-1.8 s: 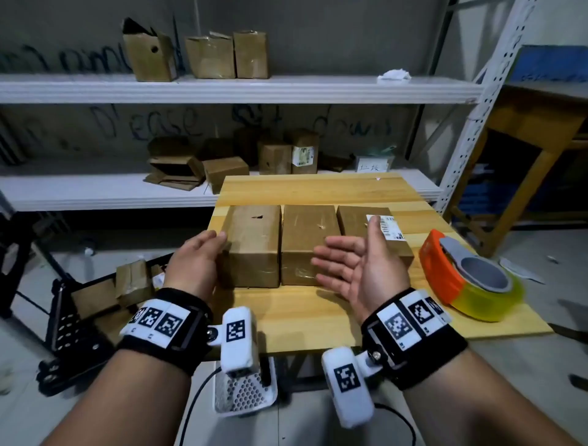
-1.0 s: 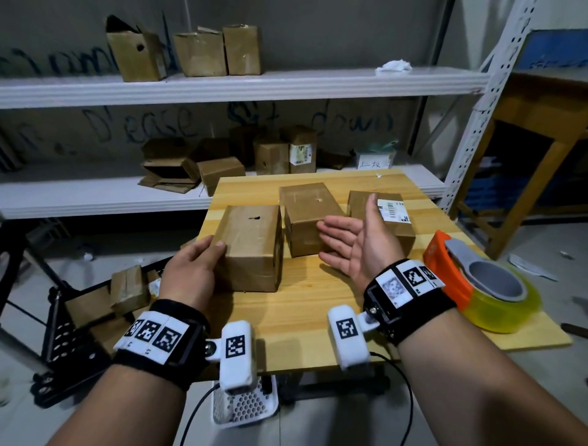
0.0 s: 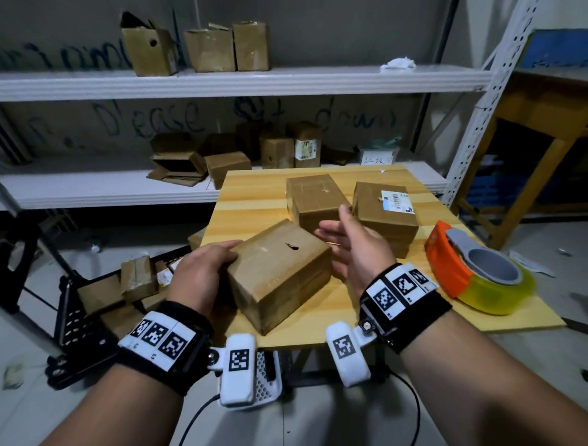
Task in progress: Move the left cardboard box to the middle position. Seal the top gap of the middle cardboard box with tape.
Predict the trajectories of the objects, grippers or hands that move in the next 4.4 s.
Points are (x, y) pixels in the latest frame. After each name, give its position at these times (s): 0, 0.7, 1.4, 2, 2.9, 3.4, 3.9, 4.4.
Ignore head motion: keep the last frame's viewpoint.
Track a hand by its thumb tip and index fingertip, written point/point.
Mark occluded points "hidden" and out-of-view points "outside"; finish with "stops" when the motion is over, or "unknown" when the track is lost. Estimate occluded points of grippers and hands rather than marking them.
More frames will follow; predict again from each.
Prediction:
cardboard box with small hole: (278, 273) (304, 271) (311, 276) (319, 278) (324, 285) stops
orange tape dispenser with roll: (479, 270) (479, 270) (479, 270) (479, 270) (452, 264) (444, 254) (458, 232) (431, 224)
left hand: (235, 248)/(245, 240) (256, 252)/(262, 233) (290, 272)/(286, 264) (288, 273)/(283, 266) (285, 260)/(276, 265) (276, 248)/(267, 257) (269, 242)/(259, 250) (261, 217)/(256, 230)
right hand: (341, 207)/(320, 225) (341, 241)/(342, 230) (325, 253)/(343, 232) (342, 248)/(344, 234) (423, 233)/(442, 229) (439, 267)/(466, 251) (468, 245)/(482, 234) (436, 185)/(444, 198)

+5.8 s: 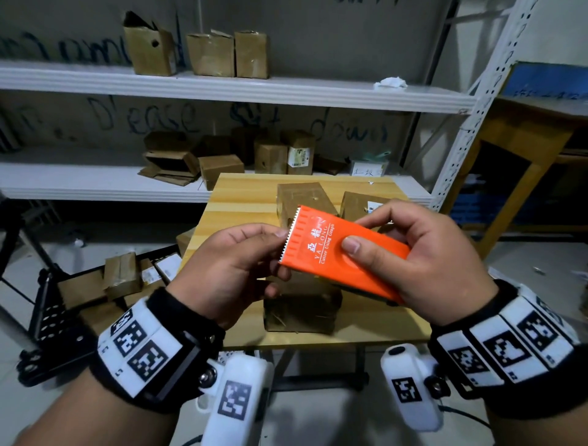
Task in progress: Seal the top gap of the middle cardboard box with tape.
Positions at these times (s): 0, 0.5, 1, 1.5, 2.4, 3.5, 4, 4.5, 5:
orange tape dispenser with roll: (347, 254) (349, 258) (356, 257) (367, 258) (374, 259) (401, 267) (412, 269) (404, 268) (406, 266)
left hand: (288, 236)/(294, 249) (284, 238)/(289, 253) (273, 233)/(278, 246) (255, 228)/(262, 241) (245, 227)/(252, 239) (232, 228)/(238, 238) (226, 226)/(233, 235) (292, 225)/(290, 240) (275, 210)/(273, 218)
right hand: (350, 243)/(355, 232) (347, 253)/(348, 238) (352, 250)/(361, 242) (371, 253)/(370, 242) (374, 256)/(374, 247) (403, 260)/(399, 250) (408, 268)/(408, 258) (390, 255)/(417, 260) (401, 256)/(422, 252)

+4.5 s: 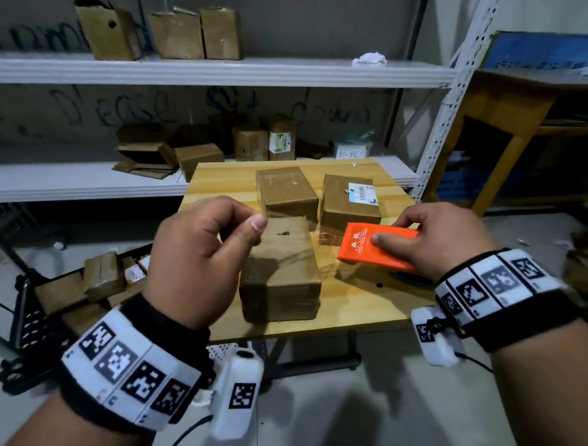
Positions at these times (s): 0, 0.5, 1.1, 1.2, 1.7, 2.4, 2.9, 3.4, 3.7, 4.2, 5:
cardboard box with small hole: (280, 269) (280, 269) (280, 269) (280, 269) (280, 269) (280, 269) (280, 269) (280, 269) (280, 269) (280, 269) (262, 267)
left hand: (258, 211)/(259, 227) (236, 195)/(237, 205) (225, 195)/(234, 199) (228, 196)/(237, 199) (228, 204)/(241, 210) (212, 202)/(219, 209) (227, 211)/(217, 194) (232, 222)/(221, 220) (235, 230)/(223, 231) (242, 237)/(239, 247) (239, 239)/(245, 215)
right hand: (369, 236)/(397, 239) (382, 237)/(404, 231) (360, 218)/(380, 210) (358, 193)/(359, 197) (343, 200)/(274, 212) (326, 219)/(336, 195) (316, 209)/(335, 193) (319, 219)/(335, 201) (318, 222)/(336, 205) (318, 227)/(334, 210) (307, 237)/(318, 227)

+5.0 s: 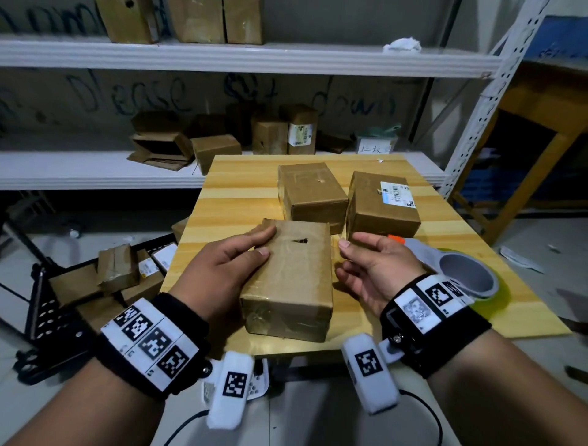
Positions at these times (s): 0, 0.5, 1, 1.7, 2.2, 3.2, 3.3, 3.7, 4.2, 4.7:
cardboard box with small hole: (290, 279) (290, 280) (291, 281) (294, 282) (294, 287) stops
left hand: (265, 245)/(272, 218) (265, 247)/(273, 227) (269, 247)/(275, 225) (268, 244)/(278, 227) (286, 245)/(290, 240) (280, 235)/(278, 241) (272, 237)/(280, 243) (250, 209)/(290, 238) (291, 234)/(276, 239) (275, 239)/(280, 244)
right hand: (338, 244)/(349, 232) (326, 257)/(338, 247) (322, 237)/(302, 212) (333, 228)/(305, 224) (299, 250)/(301, 235) (309, 235)/(307, 239) (316, 236)/(308, 235) (333, 218)/(310, 243) (306, 234)/(300, 246) (286, 257)/(292, 242)

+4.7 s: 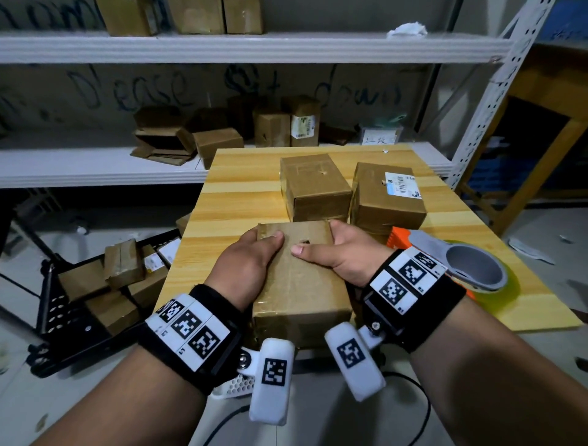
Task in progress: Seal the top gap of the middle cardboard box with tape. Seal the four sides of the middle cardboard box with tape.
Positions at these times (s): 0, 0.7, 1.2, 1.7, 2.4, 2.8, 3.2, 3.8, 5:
cardboard box with small hole: (300, 282) (292, 275) (298, 276) (305, 267) (317, 270) (325, 274) (323, 280) stops
orange tape dispenser with roll: (457, 268) (457, 268) (457, 268) (457, 268) (430, 268) (452, 239) (442, 217) (402, 239) (425, 244)
left hand: (278, 231)/(283, 237) (262, 226)/(272, 233) (278, 259)/(259, 219) (289, 239)/(267, 206) (345, 289)/(311, 244) (349, 292)/(320, 247) (319, 184)/(330, 197) (325, 214)/(329, 233) (276, 209)/(281, 226)
right hand: (288, 250)/(295, 234) (322, 230)/(317, 222) (332, 248)/(332, 229) (383, 218)/(379, 212) (409, 269)/(430, 227) (448, 202)/(436, 210) (435, 166)/(421, 184) (392, 232)/(380, 191) (411, 251)/(399, 211)

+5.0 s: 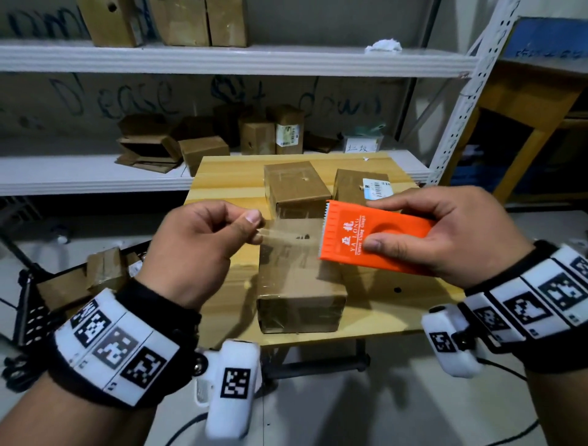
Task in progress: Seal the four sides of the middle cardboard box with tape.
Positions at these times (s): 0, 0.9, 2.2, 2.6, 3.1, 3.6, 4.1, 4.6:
cardboard box with small hole: (300, 276) (300, 276) (300, 276) (291, 276) (278, 280) (278, 280) (278, 280) (282, 272)
orange tape dispenser with roll: (380, 239) (383, 227) (370, 232) (354, 238) (351, 237) (362, 234) (386, 239) (380, 249)
left hand: (254, 212)/(260, 228) (217, 216)/(223, 228) (258, 263)/(245, 264) (280, 223)/(265, 203) (293, 300)/(254, 214) (295, 303)/(263, 217) (296, 301)/(264, 217) (290, 281)/(275, 224)
right hand: (371, 247)/(364, 212) (377, 215)/(380, 213) (343, 200)/(362, 212) (329, 204)/(352, 219) (321, 207)/(345, 216) (335, 211)/(355, 215) (357, 213)/(373, 219) (348, 227)/(366, 232)

